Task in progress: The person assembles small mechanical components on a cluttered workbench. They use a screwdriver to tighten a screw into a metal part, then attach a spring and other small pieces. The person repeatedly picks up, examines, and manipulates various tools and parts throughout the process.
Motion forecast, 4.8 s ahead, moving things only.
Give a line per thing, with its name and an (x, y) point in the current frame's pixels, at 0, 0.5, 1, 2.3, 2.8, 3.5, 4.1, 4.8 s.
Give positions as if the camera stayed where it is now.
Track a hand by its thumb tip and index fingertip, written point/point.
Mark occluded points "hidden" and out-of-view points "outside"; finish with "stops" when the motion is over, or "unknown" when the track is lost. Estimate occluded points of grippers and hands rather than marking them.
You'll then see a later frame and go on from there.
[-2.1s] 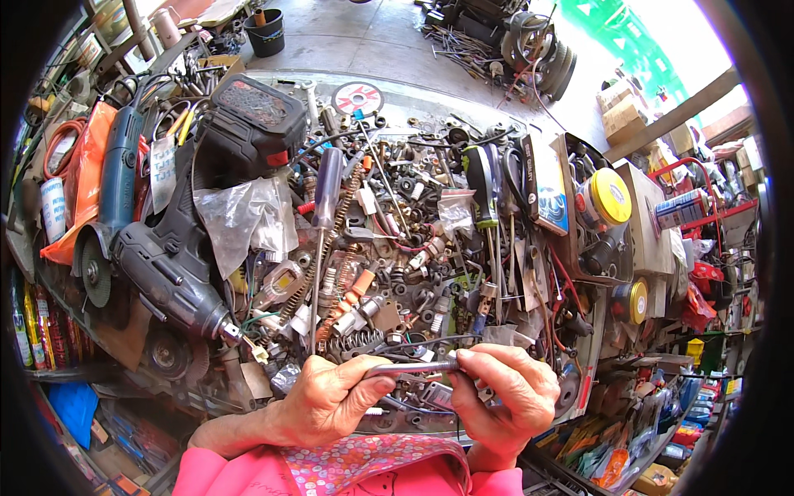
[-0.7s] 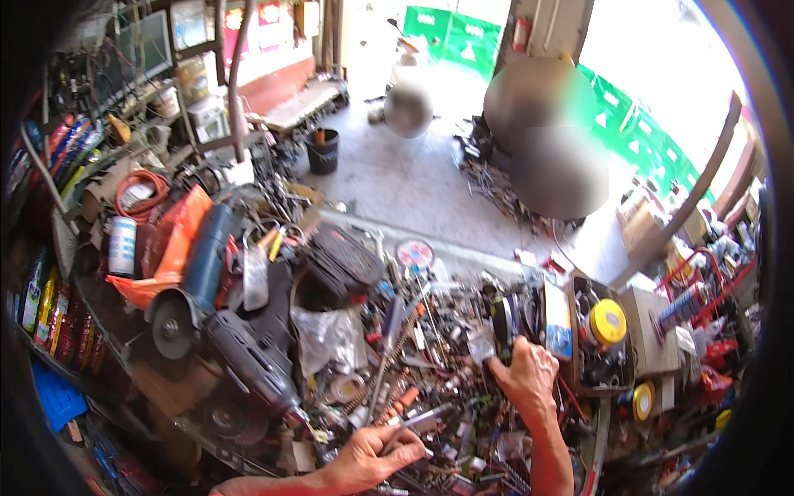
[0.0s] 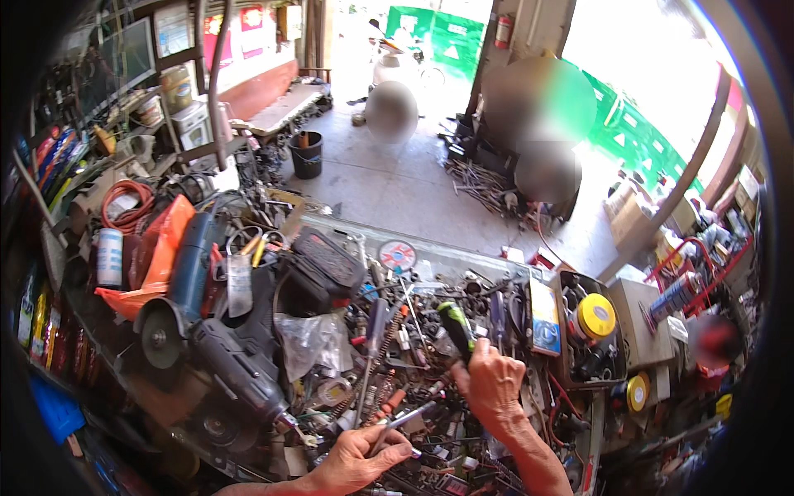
bent metal rod with ball end: (387, 429) (379, 429) (377, 431) (372, 421) (375, 425) (389, 430) (394, 435) (401, 444)
green and black screwdriver: (464, 345) (417, 377) (503, 347) (527, 348) stops
small silver nut: (416, 454) (407, 456) (406, 456) (402, 440) (400, 451) hidden hidden hidden
small metal flange nut: hidden hidden hidden hidden hidden hidden (470, 411) (456, 428)
left hand: (416, 445)/(420, 447) (399, 451)/(397, 452) (398, 452)/(397, 452) (397, 439)/(394, 438) (398, 441)/(395, 439) (391, 435)/(405, 433) (390, 439)/(407, 445) (399, 450)/(417, 448)
right hand: (462, 364)/(479, 358) (429, 405)/(437, 393) (500, 361)/(516, 366) (484, 389)/(480, 384) (483, 393)/(480, 385) (474, 386)/(478, 381) (479, 407)/(469, 408) (459, 428)/(455, 414)

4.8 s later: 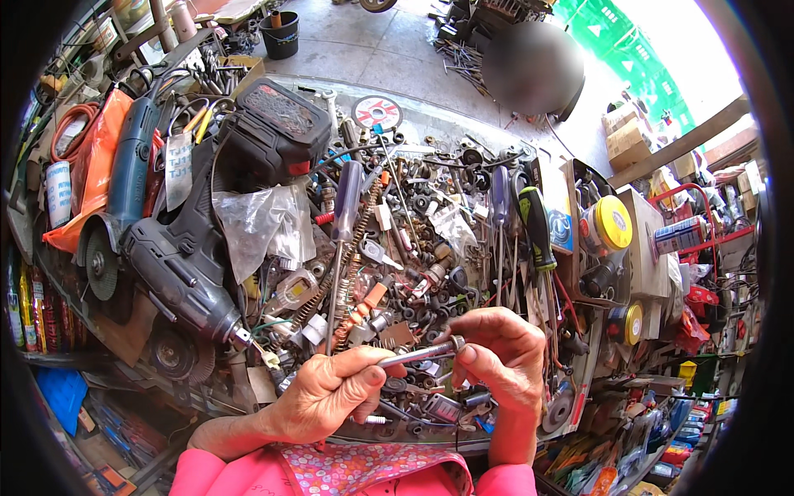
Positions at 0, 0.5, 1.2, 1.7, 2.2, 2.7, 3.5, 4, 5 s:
bent metal rod with ball end: (385, 363) (383, 360) (383, 396) (380, 391) (384, 379) (383, 382) (413, 353) (395, 357) (401, 352)
small metal flange nut: (457, 345) (456, 357) (443, 387) (451, 382) (441, 364) (451, 371) (484, 339) (481, 337) (476, 333)
left hand: (382, 375)/(404, 367) (380, 367)/(400, 370) (392, 390)/(412, 400) (391, 385)/(411, 394) (389, 376)/(407, 386) (389, 375)/(405, 386) (411, 347)/(429, 365) (395, 346)/(413, 362) (405, 346)/(422, 359)
right hand: (461, 346)/(455, 324) (440, 364)/(456, 341) (426, 404)/(440, 366) (422, 404)/(442, 352) (420, 404)/(438, 319) (423, 386)/(441, 344) (458, 362)/(473, 315) (447, 369)/(444, 328) (454, 359)/(469, 316)

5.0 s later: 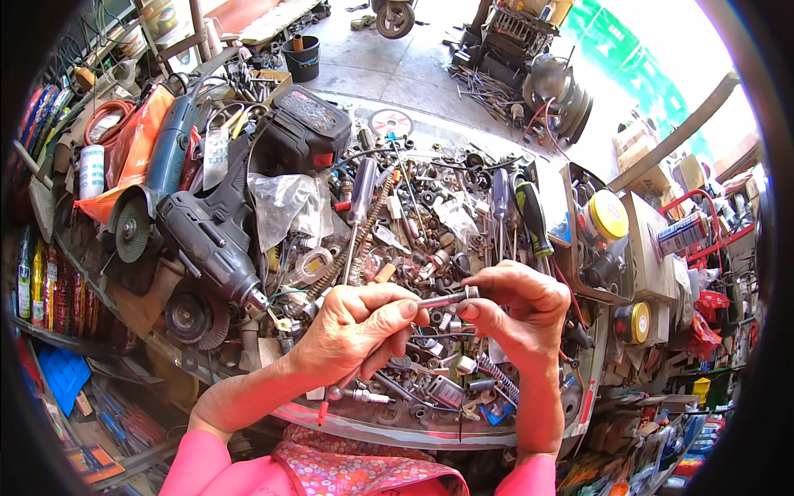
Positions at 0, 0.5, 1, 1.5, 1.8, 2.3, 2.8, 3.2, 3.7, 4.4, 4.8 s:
bent metal rod with ball end: (403, 312) (390, 301) (411, 325) (405, 328) (408, 325) (408, 329) (395, 322) (526, 261) (526, 252) (542, 315) (521, 336)
small metal flange nut: (471, 293) (432, 252) (467, 294) (459, 308) (464, 305) (464, 313) hidden hidden hidden (451, 325) (429, 325)
left hand: (406, 304)/(423, 323) (388, 282)/(418, 309) (413, 308)/(431, 334) (413, 312)/(429, 337) (413, 311)/(429, 336) (418, 317)/(431, 340) (411, 316)/(420, 328) (405, 251)/(424, 268) (463, 309)/(463, 282) (439, 338)/(450, 316) (417, 329)/(432, 314)
right hand: (452, 317)/(465, 277) (473, 339)/(454, 275) (456, 305)/(460, 274) (442, 320)/(453, 280) (445, 325)/(454, 286) (463, 312)/(476, 300) (446, 330)/(450, 301) (478, 299)/(467, 307) (470, 287)/(461, 283) (466, 315)/(456, 305) (497, 361)/(508, 312)

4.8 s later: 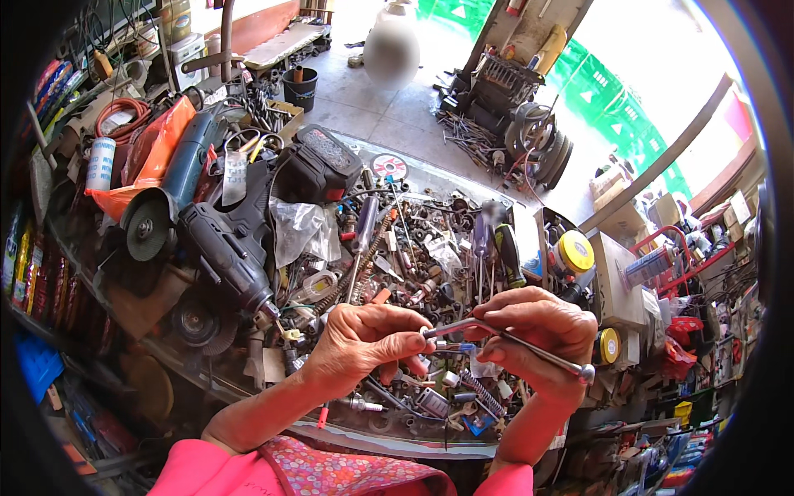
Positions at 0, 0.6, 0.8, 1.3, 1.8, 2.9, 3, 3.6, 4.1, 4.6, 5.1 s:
bent metal rod with ball end: (502, 334) (462, 275) (466, 269) (472, 322) (470, 286) (453, 305) (457, 299) (490, 325) (491, 321) (470, 293) (477, 352)
small metal flange nut: (426, 335) (419, 334) (411, 329) (406, 318) (400, 310) (425, 344) (427, 345) (421, 350) (412, 330) (389, 307) (427, 350)
left hand: (417, 336)/(427, 326) (408, 337)/(421, 328) (399, 330)/(415, 315) (394, 320)/(409, 309) (383, 310)/(403, 301) (411, 338)/(433, 330) (413, 342)/(435, 333) (404, 339)/(431, 338) (402, 329)/(428, 324) (374, 309)/(399, 296) (422, 354)/(436, 342)
right hand: (485, 354)/(492, 315) (438, 286)/(462, 286) (473, 227)/(458, 239) (454, 342)/(479, 307) (516, 278)/(494, 265) (437, 310)/(449, 300) (442, 303)/(449, 297) (562, 246)/(525, 233) (567, 254)/(547, 249) (534, 279)/(546, 277) (493, 401)/(517, 364)

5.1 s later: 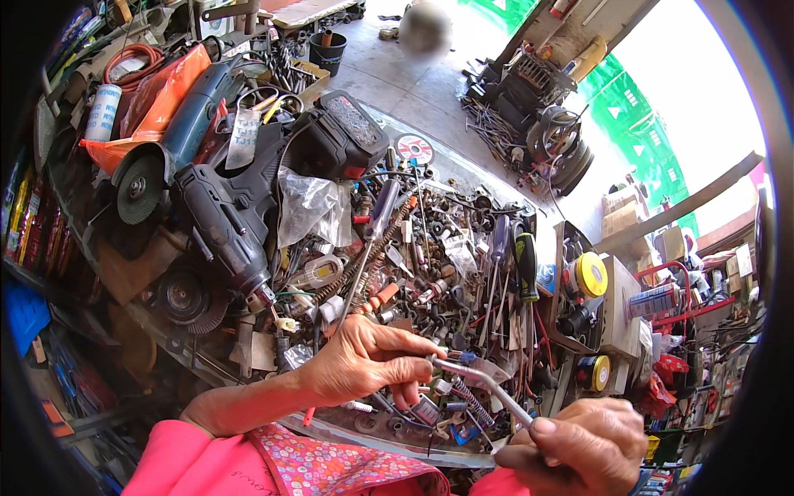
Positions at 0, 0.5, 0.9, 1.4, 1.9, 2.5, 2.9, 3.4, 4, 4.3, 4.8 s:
bent metal rod with ball end: (499, 391) (511, 351) (477, 370) (411, 347) (411, 402) (415, 400) (431, 386) (428, 368) (416, 367) stops
small metal flange nut: (432, 361) (431, 358) (414, 340) (387, 287) (451, 388) (477, 393) (487, 388) (482, 373) (467, 374) stops
left hand: (426, 366)/(442, 353) (420, 357)/(441, 354) (403, 332)/(420, 338) (404, 313)/(413, 277) (443, 407)/(455, 388) (421, 416)/(443, 395) (450, 390)/(454, 377) (444, 380)/(450, 364) (436, 374)/(438, 360) (433, 378)/(435, 362) (434, 378)/(433, 365)
right hand: (502, 439)/(541, 415) (567, 271)/(566, 262) (535, 355)/(542, 337) (385, 409)/(384, 399) (415, 399)/(417, 382) (458, 396)/(460, 386) (470, 398)/(486, 371) (475, 377)/(478, 362) (466, 367)/(457, 369) (463, 366)/(455, 366) (463, 374)/(458, 369)

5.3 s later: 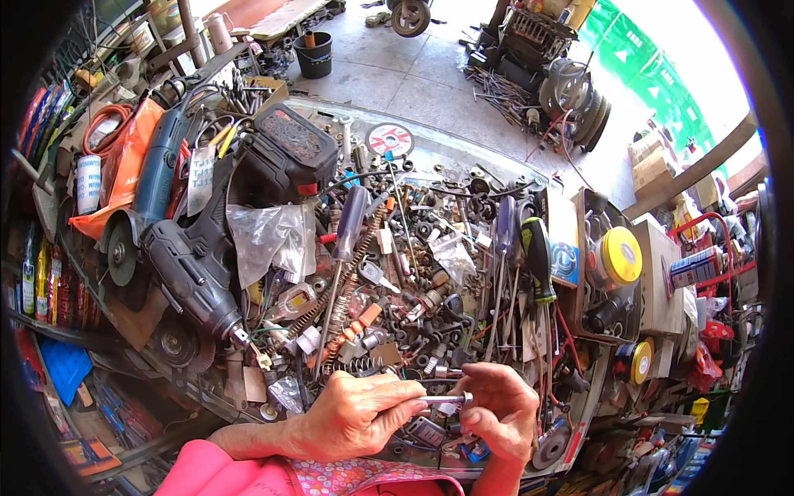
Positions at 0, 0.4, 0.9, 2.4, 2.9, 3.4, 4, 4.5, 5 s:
bent metal rod with ball end: (399, 401) (401, 403) (408, 403) (425, 415) (468, 431) (486, 418) (430, 312) (411, 321) (411, 321)
small metal flange nut: (468, 398) (467, 400) (462, 401) (493, 408) (526, 410) (547, 408) (543, 398) (537, 394) (536, 392)
left hand: (423, 410)/(422, 395) (423, 411)/(423, 395) (427, 404)/(432, 396) (438, 419)/(438, 403) (480, 427)/(482, 416) (491, 419)/(487, 404) (434, 309)/(425, 302) (460, 215)/(442, 203) (466, 239)/(441, 242)
right hand: (469, 399)/(466, 382) (463, 401)/(460, 381) (464, 393)/(453, 394) (485, 419)/(482, 391) (524, 416)/(513, 397) (540, 412)/(550, 396) (529, 404)/(541, 387) (524, 399)/(537, 383) (527, 399)/(534, 382)

